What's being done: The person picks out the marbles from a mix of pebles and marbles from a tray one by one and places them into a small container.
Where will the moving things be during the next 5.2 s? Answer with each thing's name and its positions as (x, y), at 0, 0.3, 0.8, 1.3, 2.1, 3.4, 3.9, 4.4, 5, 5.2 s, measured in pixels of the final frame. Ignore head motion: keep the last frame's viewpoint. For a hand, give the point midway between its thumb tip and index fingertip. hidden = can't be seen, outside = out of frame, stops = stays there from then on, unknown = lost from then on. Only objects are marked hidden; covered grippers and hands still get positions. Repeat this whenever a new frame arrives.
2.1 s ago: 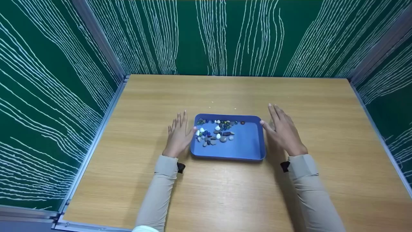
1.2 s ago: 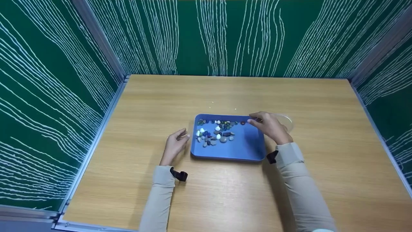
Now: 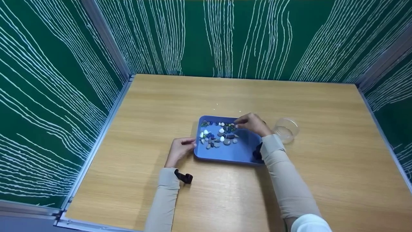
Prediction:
green glass marble: (232, 129) (232, 129) (232, 128) (232, 129) (236, 128) (250, 125) (260, 124) (271, 124) (280, 126) (281, 126)
right hand: (244, 124) (242, 125) (241, 128) (240, 130) (244, 129) (258, 124) (268, 123) (279, 123) (288, 124) (289, 124)

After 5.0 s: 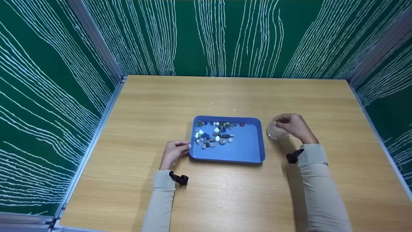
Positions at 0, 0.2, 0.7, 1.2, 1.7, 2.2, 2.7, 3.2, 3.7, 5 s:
right hand: (282, 121) (283, 121) (284, 122) (286, 122) (285, 121) (282, 121) (277, 119) (269, 117) (260, 117) (241, 123)

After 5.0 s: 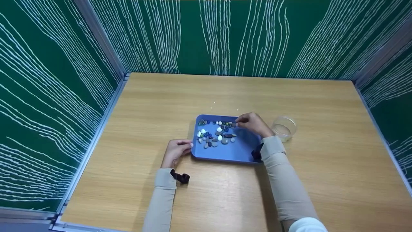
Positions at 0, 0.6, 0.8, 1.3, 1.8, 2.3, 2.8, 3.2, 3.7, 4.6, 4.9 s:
blue glass marble: (227, 130) (227, 130) (227, 130) (227, 130) (227, 130) (227, 129) (229, 129) (231, 128) (236, 126) (250, 123) (255, 122)
right hand: (244, 123) (238, 126) (237, 126) (235, 127) (235, 128) (236, 130) (237, 129) (239, 128) (245, 126) (258, 122) (263, 121)

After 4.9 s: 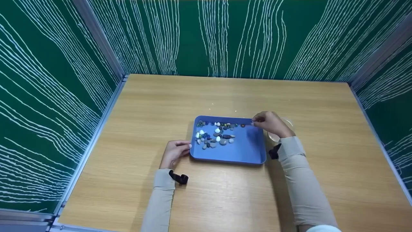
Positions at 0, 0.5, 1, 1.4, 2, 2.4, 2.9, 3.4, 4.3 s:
blue glass marble: (253, 123) (261, 122) (268, 122) (272, 122) (276, 123) (278, 124) (285, 135) (285, 135) hidden
right hand: (261, 122) (270, 121) (276, 122) (280, 123) (285, 123) (286, 124) (286, 124) (285, 123) (274, 120)

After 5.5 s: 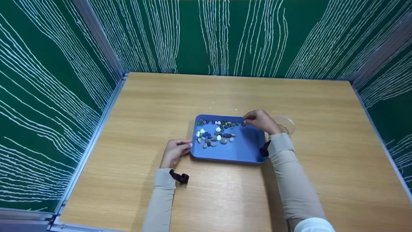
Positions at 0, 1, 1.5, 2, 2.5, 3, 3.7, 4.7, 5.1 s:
dark green glass marble: (237, 124) (237, 124) (237, 124) (236, 126) (237, 126) (238, 127) (243, 125) (256, 121) (263, 121)
right hand: (252, 120) (246, 123) (246, 125) (245, 127) (246, 128) (246, 128) (250, 125) (265, 120) (272, 120)

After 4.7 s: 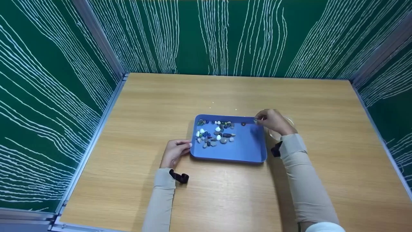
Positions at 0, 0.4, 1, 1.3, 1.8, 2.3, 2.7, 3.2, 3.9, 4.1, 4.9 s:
dark green glass marble: (256, 121) (262, 120) (271, 120) (274, 120) (276, 121) (277, 122) hidden hidden hidden hidden hidden
right hand: (264, 120) (272, 120) (279, 120) (283, 120) (284, 120) (286, 121) (286, 121) (287, 121) (284, 120) (282, 119) (272, 117)

